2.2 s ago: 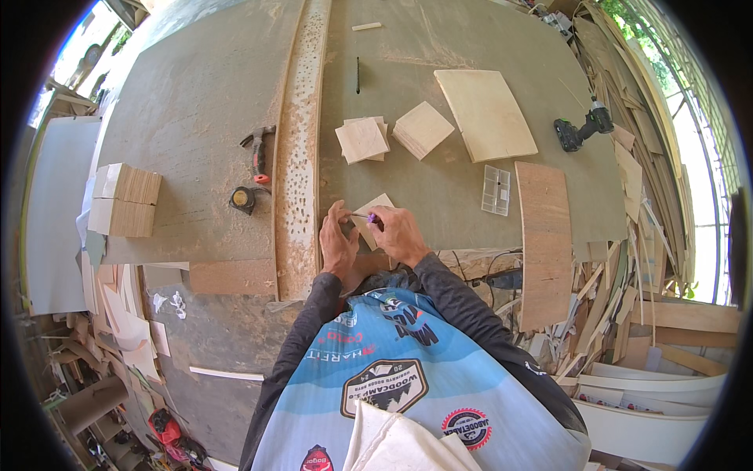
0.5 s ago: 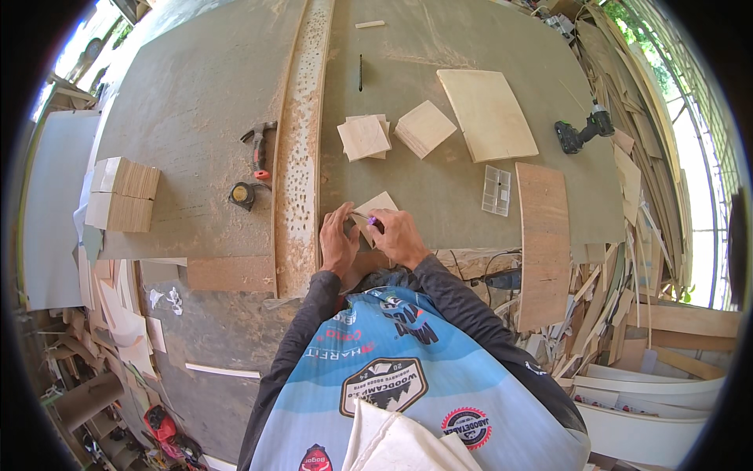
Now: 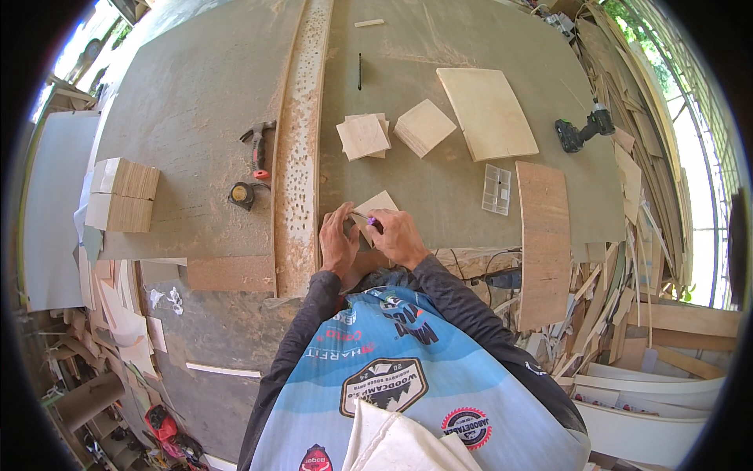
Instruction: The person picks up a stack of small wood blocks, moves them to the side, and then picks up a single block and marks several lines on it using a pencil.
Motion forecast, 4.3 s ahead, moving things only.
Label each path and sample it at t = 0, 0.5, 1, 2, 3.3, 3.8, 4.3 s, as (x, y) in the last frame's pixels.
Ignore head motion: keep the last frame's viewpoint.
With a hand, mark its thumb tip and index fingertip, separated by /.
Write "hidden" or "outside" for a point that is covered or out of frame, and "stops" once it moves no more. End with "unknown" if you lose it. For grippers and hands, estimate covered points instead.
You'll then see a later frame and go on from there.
purple-handled tool with thin tip: (371, 220) (372, 208) (364, 182) (362, 186) (364, 185) (363, 186) (367, 193)
right hand: (368, 226)/(370, 219) (372, 212)/(369, 202) (369, 188)/(364, 183) (369, 190)/(365, 186) (370, 189)/(366, 186) (369, 190)/(364, 186) (372, 199)/(369, 191)

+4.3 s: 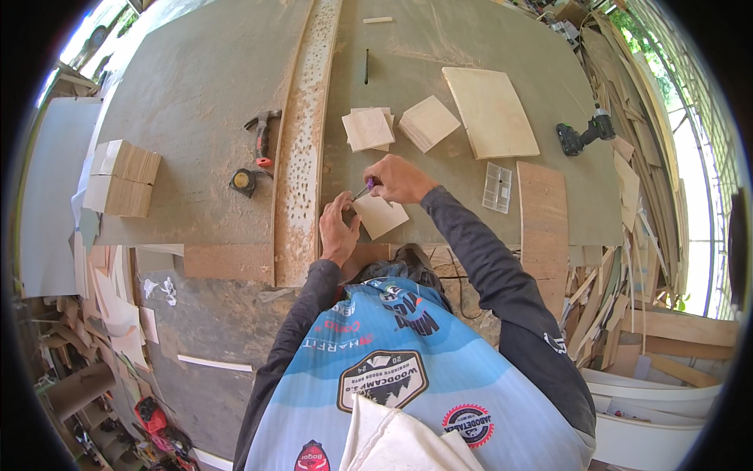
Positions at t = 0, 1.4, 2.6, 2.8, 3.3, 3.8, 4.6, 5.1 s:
purple-handled tool with thin tip: (369, 185) (373, 212) (367, 176) (369, 178) (371, 198) (370, 197) (368, 195) (371, 208)
right hand: (374, 191)/(372, 183) (366, 219)/(369, 209) (371, 182)/(367, 177) (373, 184)/(370, 177) (371, 207)/(374, 199) (369, 203)/(373, 197) (368, 202)/(372, 196) (368, 215)/(372, 209)

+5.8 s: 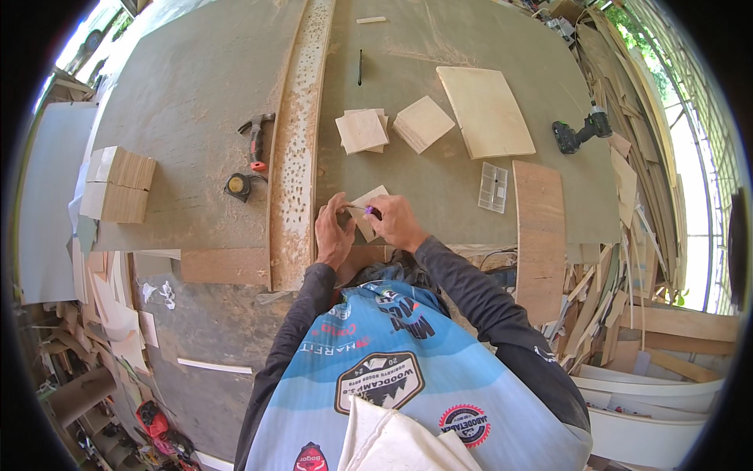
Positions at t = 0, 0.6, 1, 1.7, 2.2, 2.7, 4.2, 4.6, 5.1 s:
purple-handled tool with thin tip: (369, 210) (367, 186) (360, 179) (458, 213) (451, 237) (465, 241) (375, 200) stops
small square plywood block: (372, 211) (375, 216) (376, 214) (369, 178) (362, 129) stops
small square plywood block: (425, 121) (425, 121) (425, 121) (425, 121) (425, 121) (424, 138) (374, 218) stops
left hand: (351, 222)/(344, 195) (352, 223)/(342, 194) (352, 223)/(340, 193) (362, 204)/(355, 144) (404, 151)/(383, 99) (415, 170)/(404, 121) (354, 215)/(348, 189) stops
right hand: (366, 216)/(369, 210) (373, 190)/(369, 185) (365, 182)/(361, 178) (449, 217)/(453, 210) (443, 239)/(449, 233) (457, 241)/(463, 236) (375, 207)/(376, 197) stops

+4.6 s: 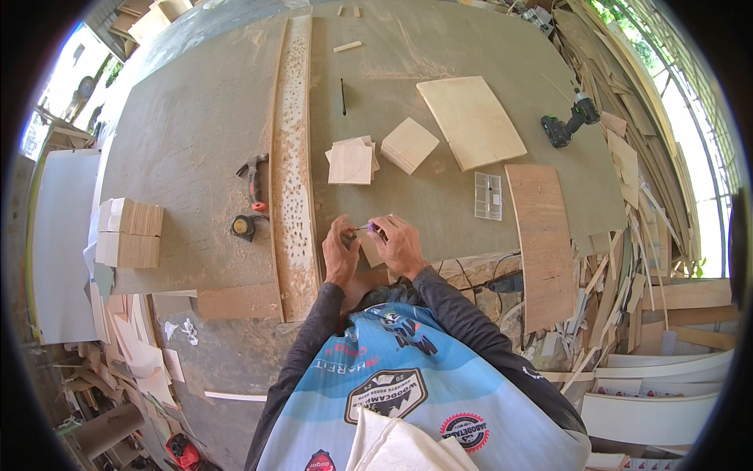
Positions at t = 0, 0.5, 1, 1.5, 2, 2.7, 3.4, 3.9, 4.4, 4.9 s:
purple-handled tool with thin tip: (372, 227) (370, 225) (372, 223) (374, 232) (376, 239) (376, 240) (378, 233) (378, 208) (373, 205) (370, 212)
right hand: (372, 233)/(372, 223) (370, 232)/(372, 222) (369, 228)/(374, 223) (369, 237)/(375, 231) (370, 244)/(377, 237) (369, 244)/(376, 238) (374, 237)/(379, 230) (379, 214)/(378, 206) (378, 209)/(374, 203) (374, 219)/(375, 209)

